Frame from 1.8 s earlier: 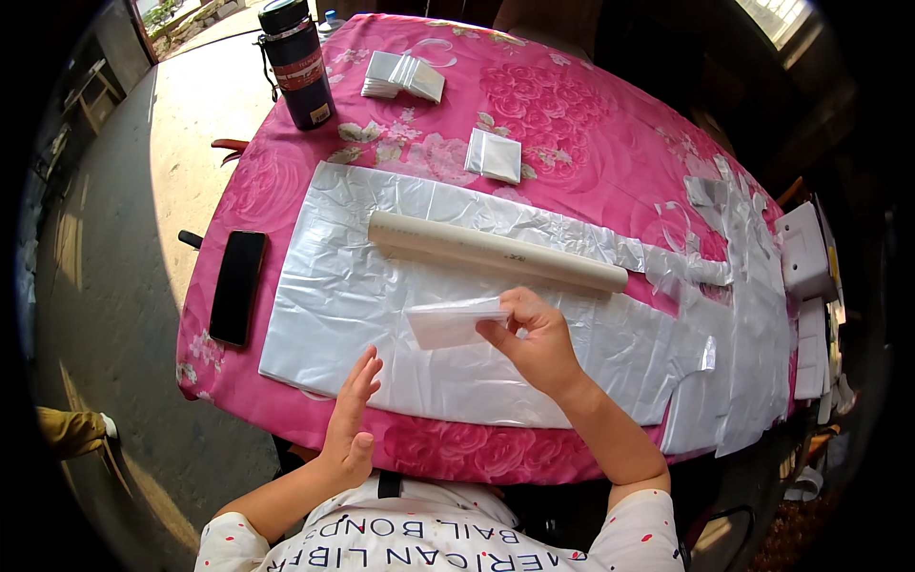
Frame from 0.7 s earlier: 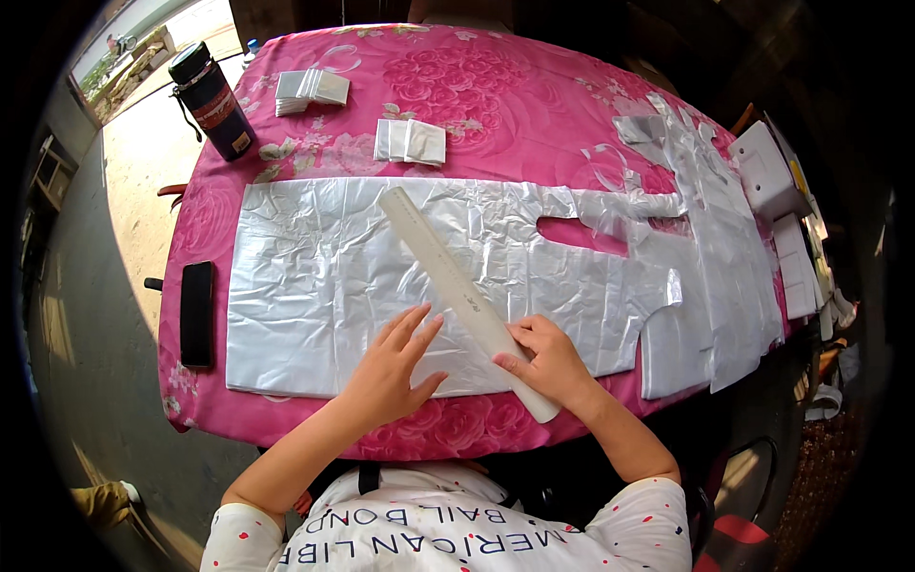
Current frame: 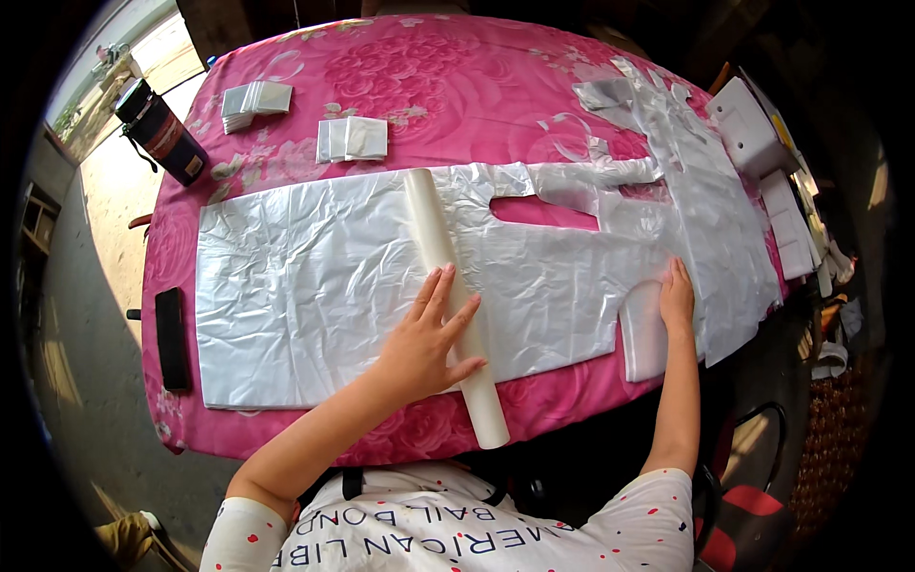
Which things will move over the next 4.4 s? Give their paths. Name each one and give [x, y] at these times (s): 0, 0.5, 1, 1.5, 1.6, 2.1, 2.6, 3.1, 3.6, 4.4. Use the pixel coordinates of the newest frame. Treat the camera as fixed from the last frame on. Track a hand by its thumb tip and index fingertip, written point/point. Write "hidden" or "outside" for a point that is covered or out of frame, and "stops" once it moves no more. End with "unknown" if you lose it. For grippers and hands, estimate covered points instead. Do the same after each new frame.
off-white plastic pipe: [455, 305] [462, 310] [461, 305] [482, 312] [490, 312] [492, 315] [482, 314] [482, 310] [482, 310] [476, 316]
white plastic bag with handles: [407, 279] [408, 281] [380, 283] [353, 290] [352, 289] [340, 292] [356, 289] [359, 284] [339, 284] [340, 289]
left hand: [478, 361]/[479, 299] [486, 367]/[492, 309] [419, 346]/[425, 343] [256, 330]/[258, 327] [249, 332]/[250, 326] [455, 327]/[456, 279] unknown
right hand: [667, 271]/[672, 258] [684, 279]/[687, 280] [449, 436]/[454, 409] [481, 416]/[510, 402] [490, 416]/[517, 404] [488, 420]/[518, 408] [472, 231]/[479, 252] [640, 147]/[626, 133] [248, 266]/[246, 237] [486, 319]/[473, 278]

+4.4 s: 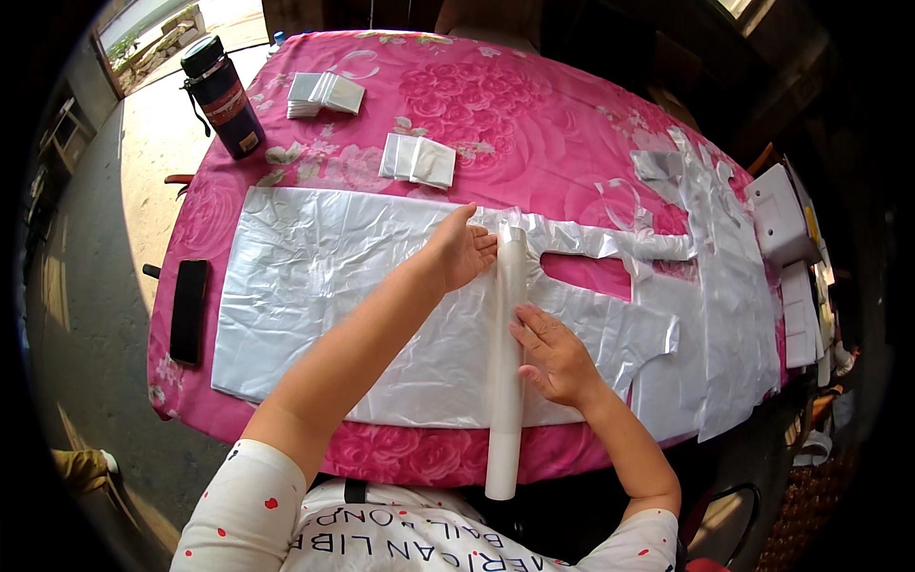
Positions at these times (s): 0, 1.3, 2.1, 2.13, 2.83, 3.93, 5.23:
off-white plastic pipe: [508, 360] [244, 312] [333, 334] [336, 334] [342, 425] [340, 435] [382, 364]
white plastic bag with handles: [379, 303] [242, 298] [338, 295] [341, 297] [370, 373] [444, 310] [408, 315]
left hand: [478, 202]/[484, 230] [270, 435]/[230, 391] [321, 466]/[354, 435] [321, 466]/[356, 435] [307, 477]/[333, 489] [291, 510]/[308, 495] [417, 477]/[432, 417]
right hand: [519, 366]/[515, 325] [232, 304]/[239, 252] [314, 294]/[325, 266] [318, 298]/[330, 270] [457, 260]/[465, 249] [512, 228]/[508, 234] [414, 392]/[402, 352]

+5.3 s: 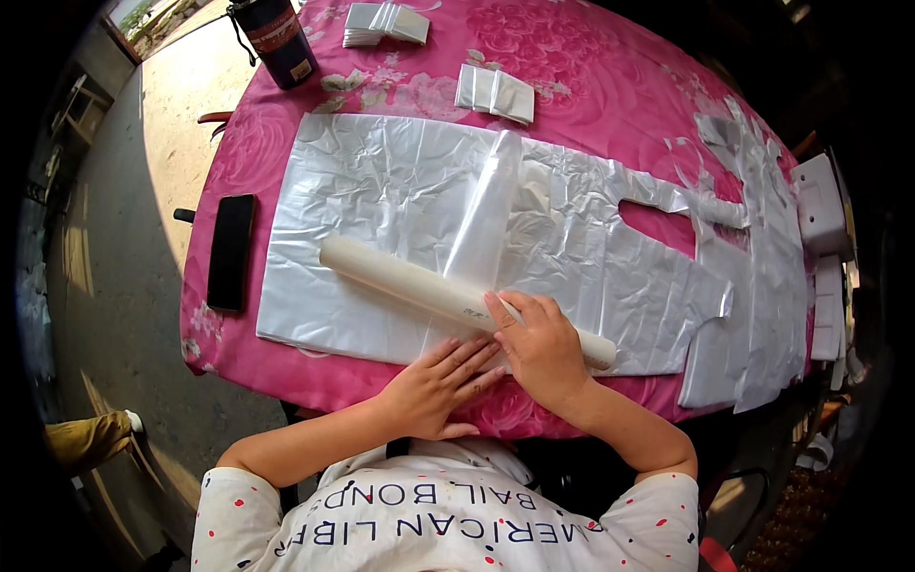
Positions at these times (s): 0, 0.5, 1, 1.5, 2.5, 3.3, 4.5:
off-white plastic pipe: [465, 305] [542, 266] [493, 191] stops
white plastic bag with handles: [476, 255] [471, 266] [471, 278] [468, 295] [479, 266] [480, 275] [482, 282]
left hand: [481, 430]/[499, 365] [463, 425]/[494, 359] [469, 440]/[500, 399] [441, 421]/[455, 412] [473, 331]/[470, 267] [454, 312]/[474, 285] [508, 323]/[476, 248]
right hand: [502, 334]/[492, 294] [587, 312]/[585, 268] [526, 207]/[510, 174] [497, 348]/[464, 334] [492, 282]/[495, 296] [504, 290]/[485, 270] [495, 282]/[500, 295]

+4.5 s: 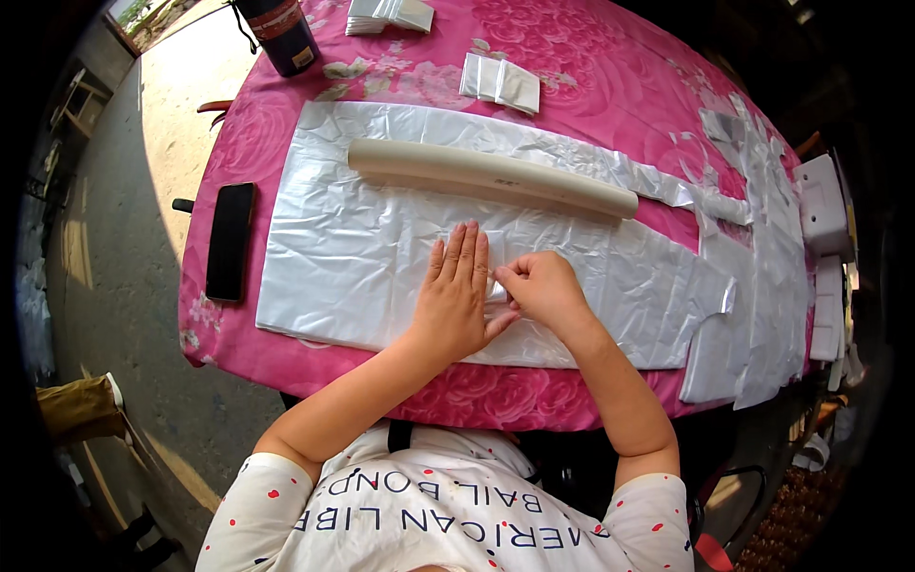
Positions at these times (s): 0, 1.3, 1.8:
white plastic bag with handles: [486, 272] [377, 406] [521, 85]
left hand: [512, 313]/[481, 237] [365, 421]/[366, 400] [388, 416]/[397, 399]
right hand: [499, 271]/[504, 284] [390, 394]/[390, 386] [520, 95]/[543, 92]

